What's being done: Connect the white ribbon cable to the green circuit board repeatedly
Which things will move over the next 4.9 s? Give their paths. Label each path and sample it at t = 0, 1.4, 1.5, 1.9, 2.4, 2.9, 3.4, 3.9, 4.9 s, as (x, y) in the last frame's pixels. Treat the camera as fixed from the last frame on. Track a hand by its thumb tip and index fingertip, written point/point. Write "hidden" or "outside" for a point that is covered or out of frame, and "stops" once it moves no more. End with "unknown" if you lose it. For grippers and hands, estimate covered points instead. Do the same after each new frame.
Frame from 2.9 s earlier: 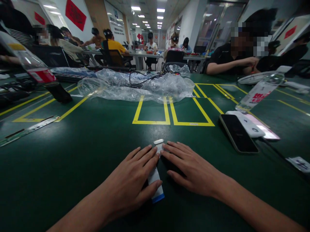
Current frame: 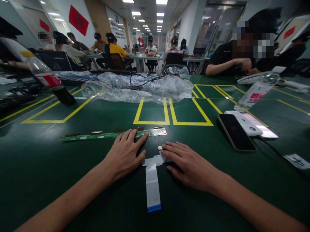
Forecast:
white ribbon cable with blue tip: (152, 177) (151, 178) (151, 178) (149, 182) (147, 181) (148, 181) (146, 181) (148, 181) (146, 174)
long green circuit board: (115, 135) (124, 144) (124, 144) (128, 145) (129, 145) (130, 145) (128, 146) (130, 146) (140, 142)
left hand: (145, 149)/(146, 132) (137, 156)/(146, 147) (139, 158)/(149, 147) (147, 165)/(155, 147) (145, 167)/(157, 151) (143, 168)/(156, 154) (145, 168)/(157, 154) (147, 171)/(157, 152) (152, 161)/(158, 145)
right hand: (170, 169)/(159, 153) (169, 171)/(159, 153) (169, 172)/(158, 154) (166, 178)/(156, 155) (166, 179)/(155, 155) (169, 169)/(160, 152) (172, 164)/(162, 153) (170, 162)/(161, 152) (168, 170)/(162, 148)

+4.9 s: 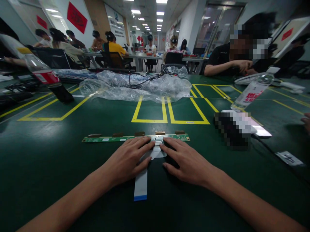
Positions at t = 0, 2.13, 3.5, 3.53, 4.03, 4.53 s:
white ribbon cable with blue tip: (143, 170) (59, 166) (141, 169) (141, 169) (145, 173) (145, 173)
long green circuit board: (136, 138) (32, 130) (32, 130) (32, 130) (51, 130) (65, 130)
left hand: (149, 158)/(155, 143) (69, 161)/(81, 147) (150, 166)/(161, 159) (148, 163)/(159, 156) unknown
right hand: (165, 166)/(159, 145) (166, 162)/(156, 148) (166, 165)/(154, 151) (166, 165)/(154, 151) (167, 168)/(155, 153) (167, 168)/(155, 153)

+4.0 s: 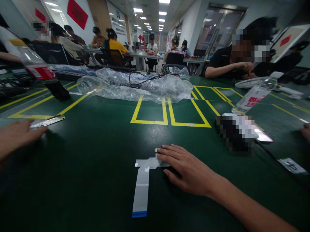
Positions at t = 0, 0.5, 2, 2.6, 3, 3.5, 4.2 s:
long green circuit board: (39, 132) (56, 132) (135, 143) stops
right hand: (167, 174)/(155, 157) (167, 174)/(155, 157) (164, 176)/(153, 158) (172, 158)/(163, 150) (173, 162)/(160, 154) (173, 161)/(162, 154) (177, 160)/(163, 154)

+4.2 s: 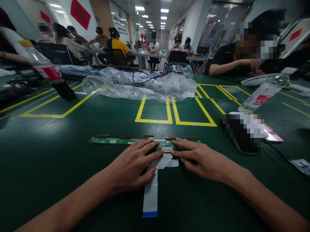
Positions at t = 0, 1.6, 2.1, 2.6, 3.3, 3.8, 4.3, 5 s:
white ribbon cable with blue tip: (152, 180) hidden outside (90, 164) (154, 167) (158, 175) (160, 177) (160, 177)
long green circuit board: (146, 142) hidden hidden (20, 128) (20, 128) (20, 128) (43, 127) (70, 125)
right hand: (183, 159)/(169, 154) (179, 161)/(167, 153) (179, 160)/(168, 153) (179, 158)/(168, 152) (178, 157)/(166, 146) (175, 164)/(164, 157) (177, 168)/(166, 159) (177, 166)/(166, 159)

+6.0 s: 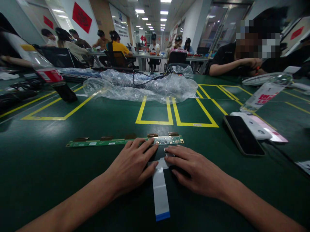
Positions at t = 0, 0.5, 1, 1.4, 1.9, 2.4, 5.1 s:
white ribbon cable with blue tip: (159, 181) (156, 184) (152, 184) (151, 184) (151, 183) (149, 182) (42, 170)
long green circuit board: (126, 142) (136, 146) (138, 146) (138, 146) (138, 146) (138, 146) (12, 135)
left hand: (158, 163)/(159, 144) (155, 165)/(162, 142) (156, 166)/(165, 144) (146, 161)/(160, 153) (148, 165)/(161, 154) (150, 164)/(161, 152) (65, 148)/(66, 137)
right hand: (175, 172)/(164, 162) (175, 177)/(161, 163) (173, 180)/(158, 162) (178, 163)/(168, 146) (179, 166)/(167, 152) (178, 167)/(167, 152) (178, 168)/(166, 159)

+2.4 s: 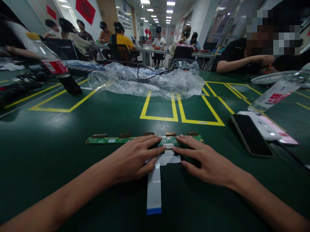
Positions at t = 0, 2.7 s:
white ribbon cable with blue tip: (155, 177) (50, 160)
long green circuit board: (145, 140) (21, 124)
left hand: (156, 159)/(166, 147) (71, 139)/(72, 128)
right hand: (183, 163)/(172, 148) (184, 164)/(171, 155)

